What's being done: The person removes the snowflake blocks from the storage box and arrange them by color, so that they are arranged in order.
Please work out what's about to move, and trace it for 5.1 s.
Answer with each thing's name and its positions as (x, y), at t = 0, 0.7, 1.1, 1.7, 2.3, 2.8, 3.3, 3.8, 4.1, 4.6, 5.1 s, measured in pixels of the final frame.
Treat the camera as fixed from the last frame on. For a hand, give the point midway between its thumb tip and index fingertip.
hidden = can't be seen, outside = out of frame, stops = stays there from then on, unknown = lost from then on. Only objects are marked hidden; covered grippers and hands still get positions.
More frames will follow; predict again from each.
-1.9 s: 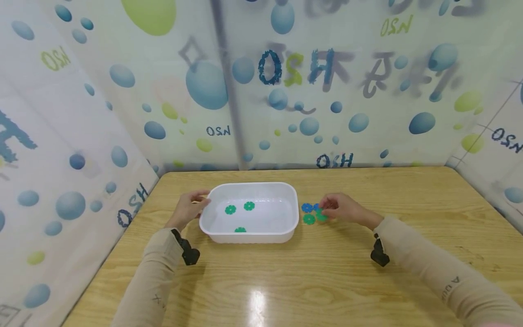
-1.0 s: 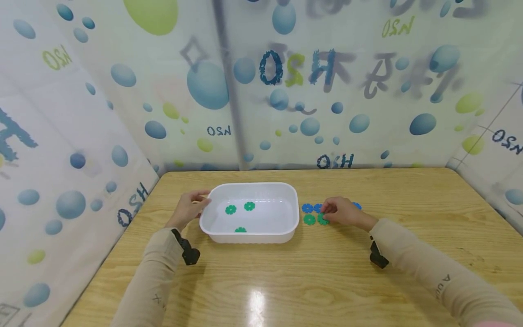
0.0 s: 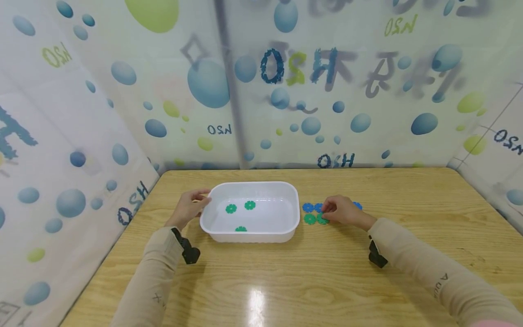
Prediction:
right hand: (319, 214) (321, 204) (305, 198) (262, 209) (237, 219) (233, 226) (234, 229) (236, 230) (237, 229) stops

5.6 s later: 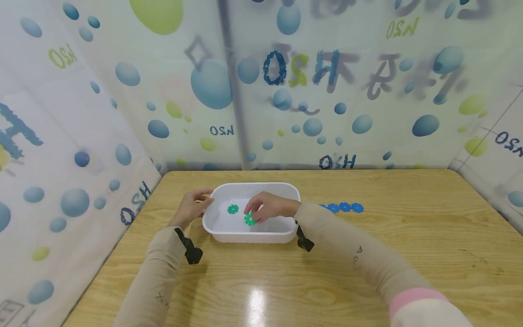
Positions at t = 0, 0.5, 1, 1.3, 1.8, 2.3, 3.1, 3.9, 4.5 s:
green snowflake block: (250, 219) (274, 208) (313, 205) (332, 208) (340, 218) stops
right hand: (245, 218) (269, 205) (310, 201) (328, 205) (335, 214) (334, 216) (334, 214) (283, 198) (246, 185)

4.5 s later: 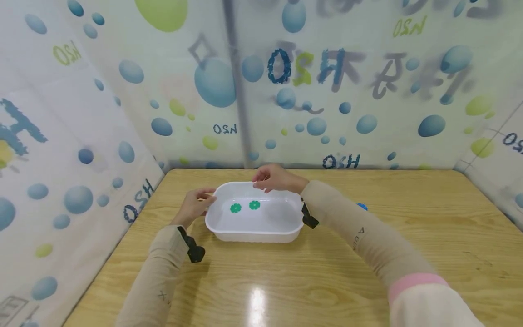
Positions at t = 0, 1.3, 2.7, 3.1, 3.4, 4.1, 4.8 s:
green snowflake block: (254, 204) (252, 208) (244, 192) (262, 179) (298, 186) (350, 211) (354, 218)
right hand: (250, 185) (244, 207) (239, 190) (258, 177) (294, 183) (347, 207) (350, 215)

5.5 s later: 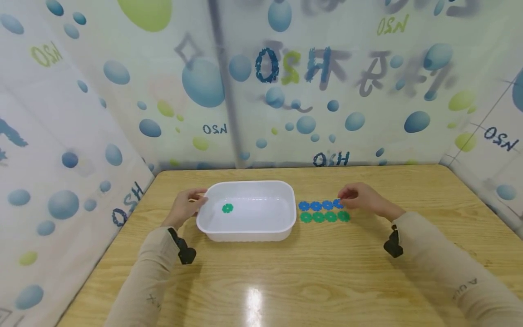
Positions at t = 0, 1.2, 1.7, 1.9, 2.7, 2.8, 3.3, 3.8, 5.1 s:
green snowflake block: (227, 208) (227, 208) (227, 208) (227, 208) (228, 212) (227, 212) (230, 213) (232, 204) (355, 211)
right hand: (334, 200) (229, 189) (222, 195) (220, 201) (221, 213) (221, 213) (225, 215) (225, 204) (350, 207)

